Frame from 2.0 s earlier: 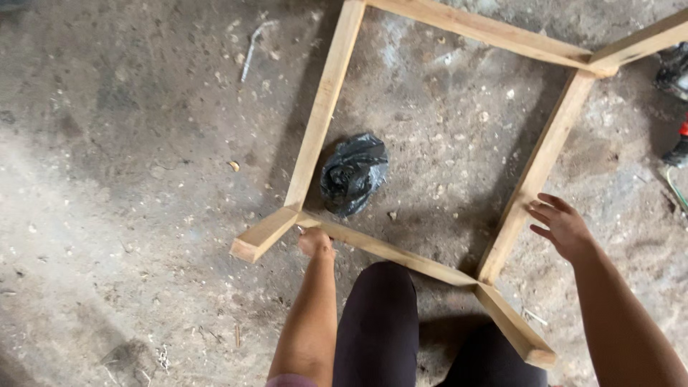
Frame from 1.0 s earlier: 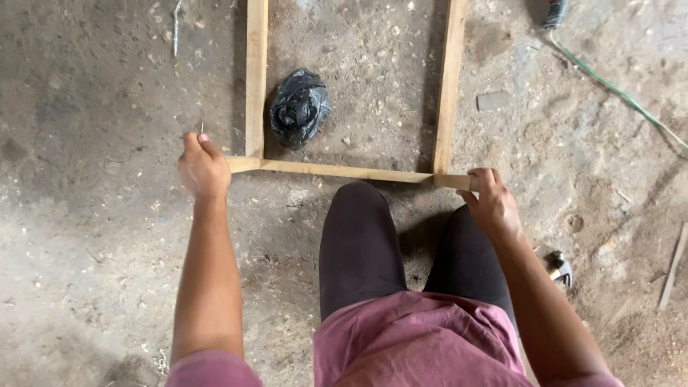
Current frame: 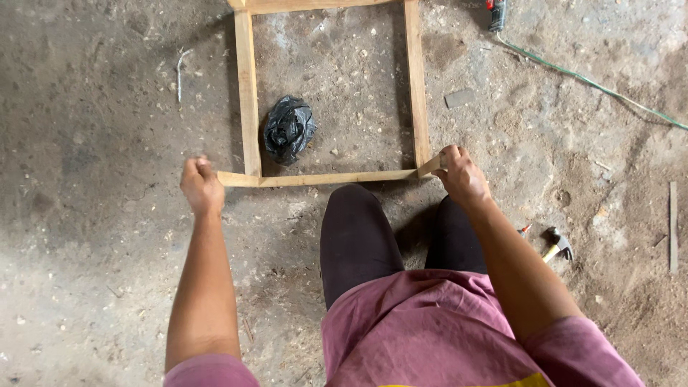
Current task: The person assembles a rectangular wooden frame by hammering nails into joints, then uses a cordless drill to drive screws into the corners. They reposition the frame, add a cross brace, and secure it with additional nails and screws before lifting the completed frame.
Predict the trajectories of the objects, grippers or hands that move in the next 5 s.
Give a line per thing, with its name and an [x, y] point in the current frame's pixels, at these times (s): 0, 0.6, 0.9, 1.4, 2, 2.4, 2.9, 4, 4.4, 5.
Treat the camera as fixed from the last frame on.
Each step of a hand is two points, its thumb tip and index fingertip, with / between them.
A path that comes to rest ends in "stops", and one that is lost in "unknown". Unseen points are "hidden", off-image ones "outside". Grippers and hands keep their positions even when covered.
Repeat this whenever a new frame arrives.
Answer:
small metal nail: [216, 159] [224, 174] [229, 183] hidden hidden hidden [360, 136] [360, 136] [360, 136] hidden
left hand: [199, 157]/[205, 160] [257, 183]/[255, 177] [224, 186]/[216, 174] [248, 184]/[244, 185] [299, 195]/[292, 200] [418, 152]/[415, 127] [446, 125]/[439, 119] [454, 128]/[459, 118] [453, 123]/[461, 114] [479, 143]/[487, 116]
right hand: [433, 171]/[447, 154] [441, 174]/[445, 146] [449, 176]/[452, 150] [454, 181]/[460, 158] [445, 154]/[446, 137] [447, 137]/[450, 120] [460, 129]/[467, 104] [473, 131]/[477, 111] [475, 118]/[485, 96] [537, 214]/[547, 217]

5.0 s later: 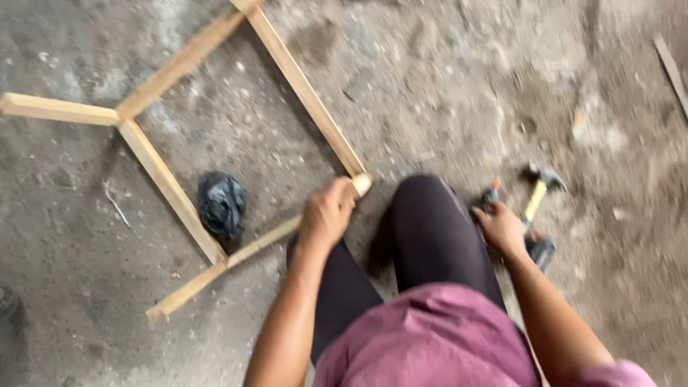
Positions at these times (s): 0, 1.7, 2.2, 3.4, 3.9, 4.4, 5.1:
gray corded power drill: hidden hidden hidden outside outside [492, 123] [464, 182]
left hand: [355, 205]/[346, 178] [361, 215]/[359, 197] [355, 200]/[353, 187] unknown

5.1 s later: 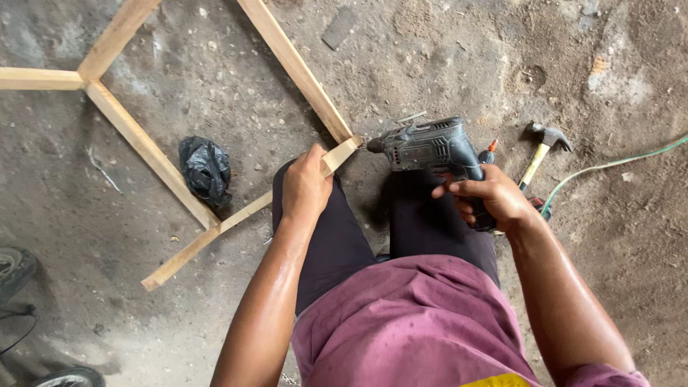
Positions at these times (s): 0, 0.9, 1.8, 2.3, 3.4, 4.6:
gray corded power drill: [432, 148] [420, 124] [390, 120] [422, 136] [422, 112] [403, 110]
left hand: [332, 168]/[323, 159] [327, 168]/[319, 162] [323, 166]/[318, 155] [338, 168]/[322, 149] [328, 144]/[328, 135] [326, 143]/[328, 135]
right hand: [456, 184]/[447, 185] [445, 150]/[437, 154] [417, 153]/[415, 155] [448, 177]/[435, 175] [455, 141]/[440, 147] [440, 142]/[441, 142]

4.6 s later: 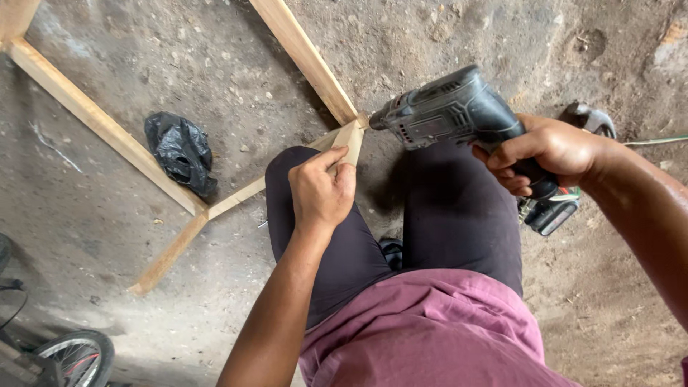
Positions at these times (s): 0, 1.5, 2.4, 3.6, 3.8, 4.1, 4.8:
gray corded power drill: [445, 113] [424, 137] [424, 132] [497, 77] [514, 84] [469, 142] [446, 186]
right hand: [496, 163]/[494, 160] [456, 187]/[466, 183] [454, 185]/[461, 177] [508, 149]/[502, 138] [527, 153]/[514, 137] [498, 205]/[488, 190] [458, 232]/[453, 215]

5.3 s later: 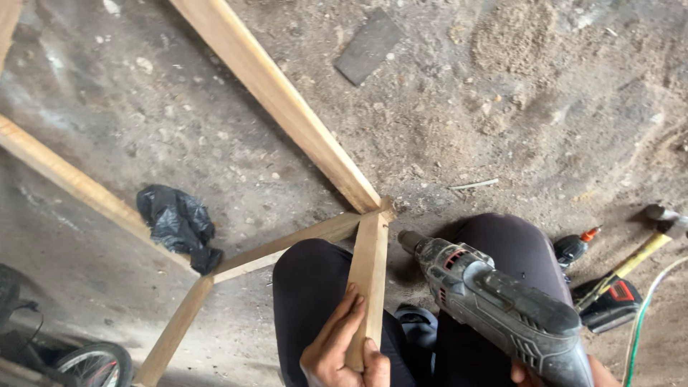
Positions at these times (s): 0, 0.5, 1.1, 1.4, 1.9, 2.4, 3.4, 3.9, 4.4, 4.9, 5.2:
gray corded power drill: [503, 303] [478, 307] [488, 302] [488, 304] [501, 298] [517, 284] [503, 296] [495, 294] [490, 295] [508, 298] [507, 294]
left hand: [364, 342]/[357, 299] [369, 337]/[360, 295] [368, 340]/[355, 297] [368, 340]/[356, 297] [368, 336]/[357, 294] [367, 329]/[357, 290] [370, 333]/[359, 293] [371, 330]/[359, 292] stops
right hand: [520, 376]/[516, 339] [517, 379]/[521, 340] outside/[547, 349] outside/[540, 344] outside/[552, 341] [576, 366]/[577, 320] [564, 382]/[561, 334] [550, 384]/[551, 336] [542, 386]/[549, 341] [564, 386]/[568, 338] [564, 382]/[567, 336]

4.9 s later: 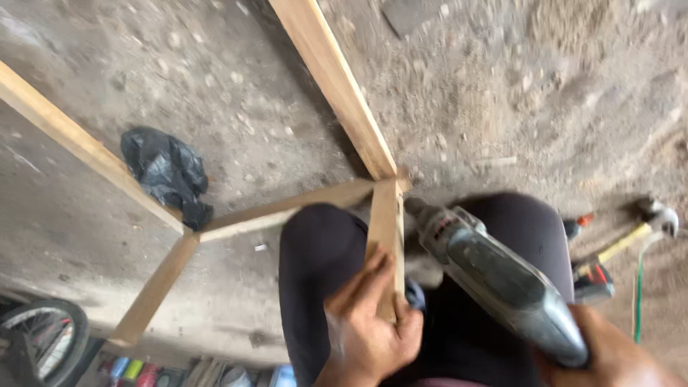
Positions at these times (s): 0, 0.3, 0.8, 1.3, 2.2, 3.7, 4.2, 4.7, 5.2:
gray corded power drill: [499, 275] [500, 271] [488, 267] [490, 258] [489, 266] [590, 238] [635, 172] [597, 158] [591, 166]
left hand: [400, 294]/[388, 255] [399, 291]/[388, 253] [403, 293]/[392, 257] [403, 294]/[393, 258] [406, 295]/[397, 262] [407, 301]/[399, 271] stops
right hand: [543, 355]/[550, 314] [546, 351]/[551, 312] [541, 359]/[537, 318] [538, 359]/[534, 315] [540, 355]/[542, 333] [613, 355]/[606, 313] outside/[636, 242] [662, 219]/[591, 194] [652, 233]/[578, 199]

